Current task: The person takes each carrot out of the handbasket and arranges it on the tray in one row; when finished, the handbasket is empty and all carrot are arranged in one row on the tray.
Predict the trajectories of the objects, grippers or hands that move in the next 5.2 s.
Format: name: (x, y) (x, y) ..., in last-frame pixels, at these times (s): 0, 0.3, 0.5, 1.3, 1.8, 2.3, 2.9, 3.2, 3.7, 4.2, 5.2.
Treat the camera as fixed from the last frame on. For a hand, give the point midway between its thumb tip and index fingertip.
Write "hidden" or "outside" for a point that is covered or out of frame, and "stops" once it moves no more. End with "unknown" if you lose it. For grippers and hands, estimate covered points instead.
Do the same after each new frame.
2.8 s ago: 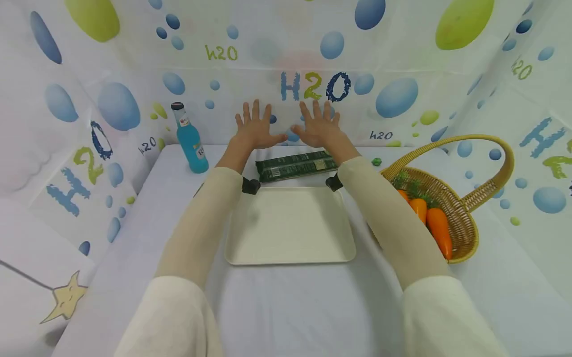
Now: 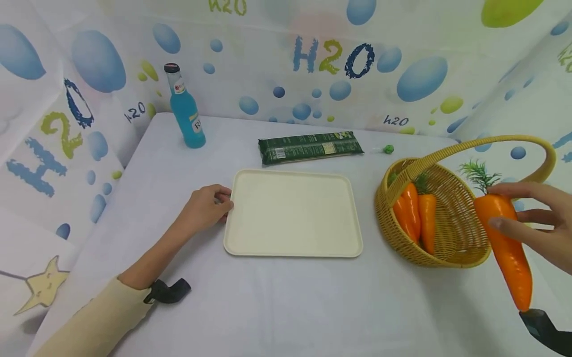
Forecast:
orange carrot with green top: (507, 245) (477, 243) (392, 200) (252, 193) (242, 204) stops
light orange carrot with green top: (428, 220) (428, 220) (428, 220) (428, 220) (428, 220) (428, 220) (428, 220) (428, 220) (431, 228) (436, 225) (374, 216)
right hand: (480, 205) (447, 196) (370, 164) (238, 169) (229, 181) (245, 171) (404, 215) (425, 200) (411, 207) (417, 200) (356, 175)

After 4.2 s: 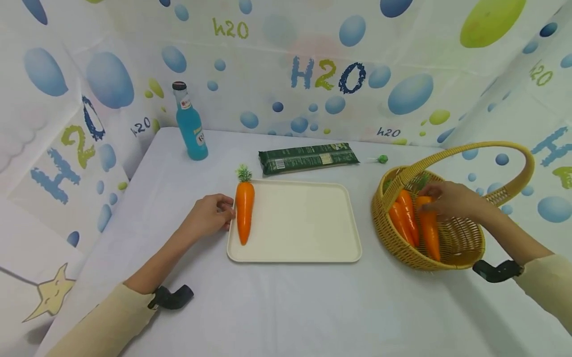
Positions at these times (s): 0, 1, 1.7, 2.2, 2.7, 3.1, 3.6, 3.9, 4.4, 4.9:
light orange carrot with green top: (429, 226) (372, 209) (269, 215) (264, 218) (276, 213) stops
dark orange carrot with green top: (408, 215) (408, 215) (408, 215) (408, 215) (408, 215) (408, 215) (408, 215) (417, 221) (414, 217) (450, 215)
right hand: (411, 204) (352, 178) (254, 190) (249, 192) (291, 183) (385, 204) (397, 189) (389, 195) (393, 196) (429, 189)

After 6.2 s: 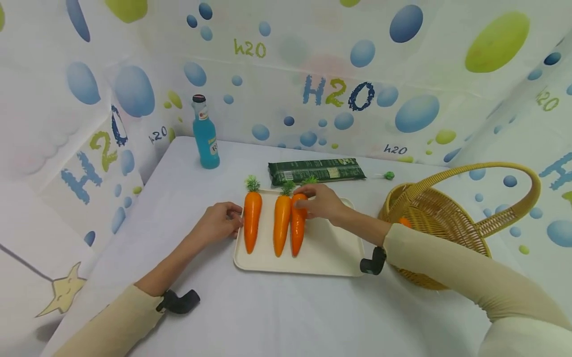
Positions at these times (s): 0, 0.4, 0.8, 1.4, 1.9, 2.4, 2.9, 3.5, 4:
dark orange carrot with green top: (298, 223) (283, 224) stops
orange carrot with green top: (406, 223) (406, 223) (406, 223) (406, 223) (406, 223) (406, 223) (406, 232) (420, 223) (463, 226)
right hand: (287, 200) (274, 202) (273, 200) (279, 199) (324, 199) (400, 221) (389, 223) (408, 209) (458, 206)

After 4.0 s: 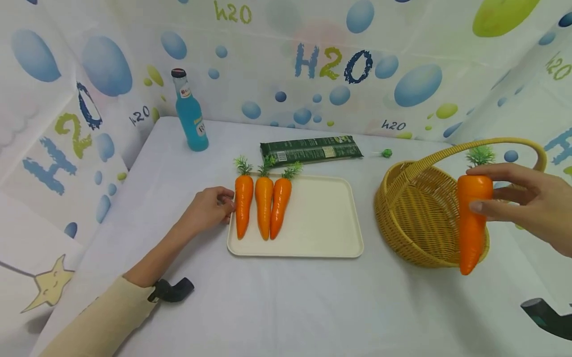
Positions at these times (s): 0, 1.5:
orange carrot with green top: (473, 220) (302, 210)
right hand: (460, 189) (289, 189)

